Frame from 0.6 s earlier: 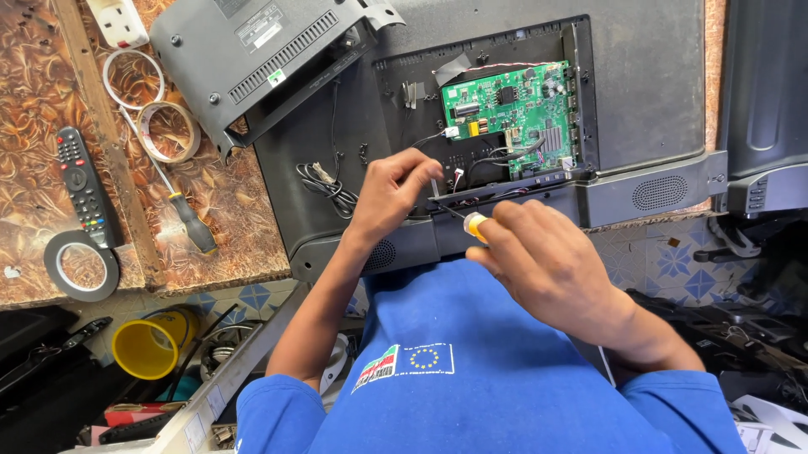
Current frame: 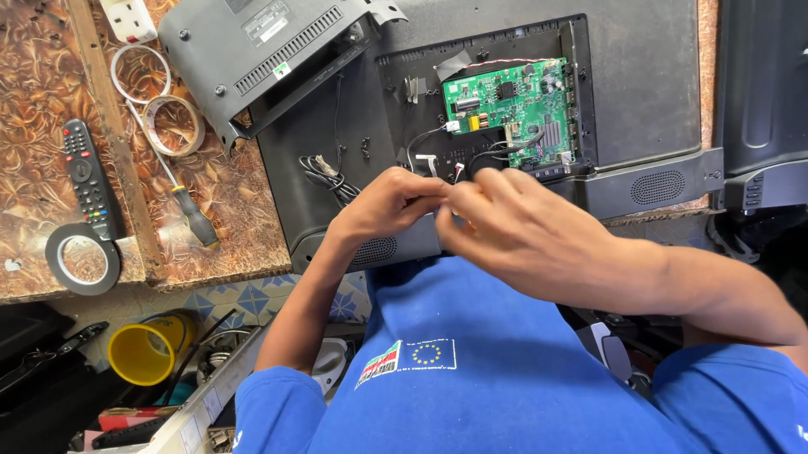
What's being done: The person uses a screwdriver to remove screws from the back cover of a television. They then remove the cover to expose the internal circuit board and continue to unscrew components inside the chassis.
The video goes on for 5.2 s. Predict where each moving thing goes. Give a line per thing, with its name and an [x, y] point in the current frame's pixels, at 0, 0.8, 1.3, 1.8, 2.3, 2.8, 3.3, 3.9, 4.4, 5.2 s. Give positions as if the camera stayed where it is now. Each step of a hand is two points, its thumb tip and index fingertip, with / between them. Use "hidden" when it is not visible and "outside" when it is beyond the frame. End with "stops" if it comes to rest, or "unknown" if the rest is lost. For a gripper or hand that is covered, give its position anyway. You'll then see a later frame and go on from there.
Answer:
yellow-handled screwdriver: [460, 222] [472, 204] [464, 214] [502, 191] [611, 186] [721, 161] [741, 164] [620, 158] [588, 167] [591, 151]
left hand: [443, 199]/[456, 202] [443, 202]/[441, 205] [442, 208]/[438, 194] [445, 186]/[430, 186] [471, 174]/[441, 205] [478, 197]/[469, 177] [458, 187]/[466, 187] [475, 190]/[472, 182] [496, 174]/[489, 176] [561, 166]/[546, 155]
right hand: [479, 223]/[462, 216] [443, 274]/[431, 180] [446, 241]/[444, 211] [514, 200]/[507, 190] [665, 193]/[683, 191] [793, 136]/[807, 146] outside [646, 147]/[652, 143] [567, 196]/[598, 165] [576, 178]/[600, 125]

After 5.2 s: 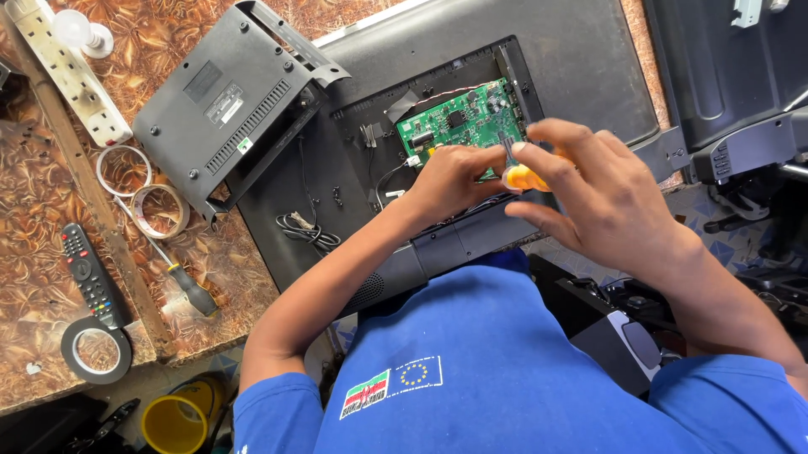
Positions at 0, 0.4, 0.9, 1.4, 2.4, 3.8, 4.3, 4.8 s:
yellow-handled screwdriver: [519, 178] [518, 177] [529, 175] [585, 171] [662, 190] [515, 183] [524, 170] [535, 153]
left hand: [513, 184]/[497, 176] [517, 189]/[503, 169] [511, 201]/[482, 179] [469, 195]/[469, 195] [469, 187]/[466, 186] [467, 217]/[468, 209] [464, 213]/[465, 206] [456, 205]/[460, 196]
right hand: [512, 203]/[519, 154] [507, 199]/[516, 156] [550, 175]/[539, 166] [614, 169]/[615, 162] [708, 156]/[725, 145] [500, 180]/[504, 178] stops

